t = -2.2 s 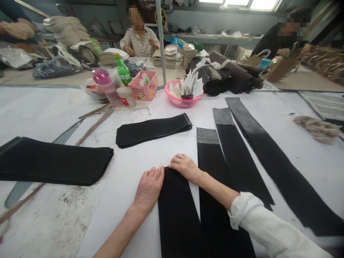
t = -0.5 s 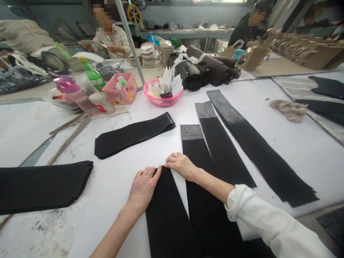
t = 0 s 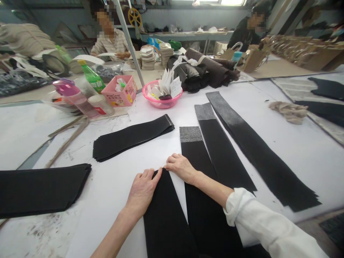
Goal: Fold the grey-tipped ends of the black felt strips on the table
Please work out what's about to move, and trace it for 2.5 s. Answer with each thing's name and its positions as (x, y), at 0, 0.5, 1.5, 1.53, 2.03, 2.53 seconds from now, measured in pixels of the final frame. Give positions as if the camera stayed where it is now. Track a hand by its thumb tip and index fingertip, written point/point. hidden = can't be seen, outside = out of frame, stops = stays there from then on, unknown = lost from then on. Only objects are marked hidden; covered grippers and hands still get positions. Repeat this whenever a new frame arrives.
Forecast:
black felt strip with folded end: (167, 215) (166, 214) (164, 218) (163, 219) (164, 224) (160, 228)
left hand: (152, 180)/(161, 169) (153, 180)/(163, 168) (139, 187)/(146, 175) (138, 188)/(144, 176) (133, 192)/(138, 182) (137, 186)/(138, 181)
right hand: (166, 169)/(166, 168) (169, 170)/(166, 168) (168, 172)/(161, 166) (168, 172)/(161, 166) (161, 171)/(159, 168) (152, 178)/(152, 177)

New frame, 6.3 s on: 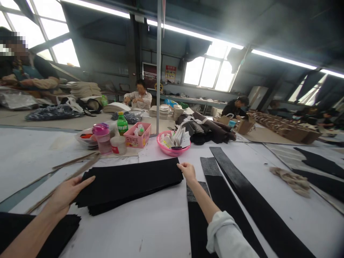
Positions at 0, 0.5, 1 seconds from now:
right hand: (178, 164)/(180, 169) (176, 169)/(177, 169) outside/(205, 249)

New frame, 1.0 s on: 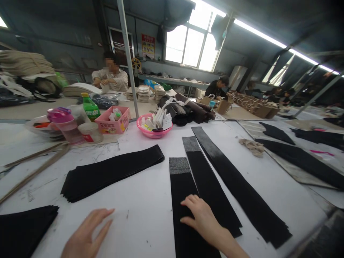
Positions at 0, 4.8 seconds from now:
black felt strip with narrow grey tip: (211, 188) (245, 226)
right hand: (184, 220)/(181, 206) (281, 241)/(270, 231)

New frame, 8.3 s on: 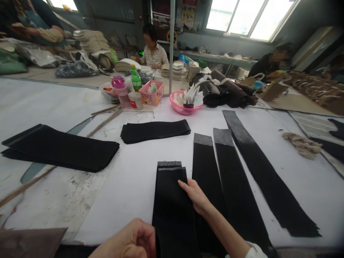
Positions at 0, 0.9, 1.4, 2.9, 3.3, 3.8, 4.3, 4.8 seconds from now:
black felt strip with narrow grey tip: (174, 216) (172, 199) (171, 196) stops
right hand: (180, 179)/(175, 182) (181, 168)/(184, 175) stops

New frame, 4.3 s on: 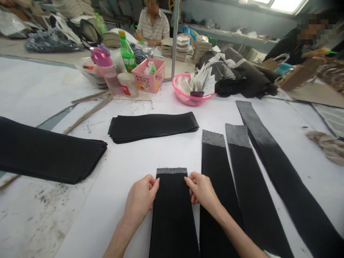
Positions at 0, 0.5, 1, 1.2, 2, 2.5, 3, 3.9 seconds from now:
black felt strip with wide grey tip: (174, 214) (174, 214) (174, 214) (174, 214) (173, 221) (174, 220) (174, 223) (173, 224)
black felt strip with narrow grey tip: (174, 218) (174, 219) (174, 222) (174, 224) (174, 229) (175, 228) (174, 233) (173, 234)
left hand: (159, 179)/(155, 191) (160, 179)/(155, 191) (158, 181)/(154, 189) (157, 180)/(155, 180) (162, 185)/(171, 175) (157, 185)/(165, 174) (156, 184)/(165, 175) (161, 175)/(164, 171)
right hand: (186, 177)/(189, 186) (186, 177)/(189, 186) (186, 178)/(189, 186) (186, 178)/(189, 186) (181, 182)/(174, 174) (190, 184)/(183, 173) (191, 180)/(187, 174) (170, 173)/(171, 169)

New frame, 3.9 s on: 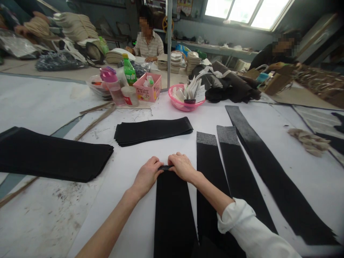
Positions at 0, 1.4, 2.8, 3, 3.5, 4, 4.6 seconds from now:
left hand: (162, 170)/(165, 167) (161, 175)/(165, 170) (167, 176)/(174, 167) (168, 176)/(175, 168) (171, 176)/(179, 168) stops
right hand: (169, 168)/(171, 165) (169, 170)/(166, 169) (180, 169)/(179, 169) (179, 169)/(179, 169) (185, 169)/(184, 169) stops

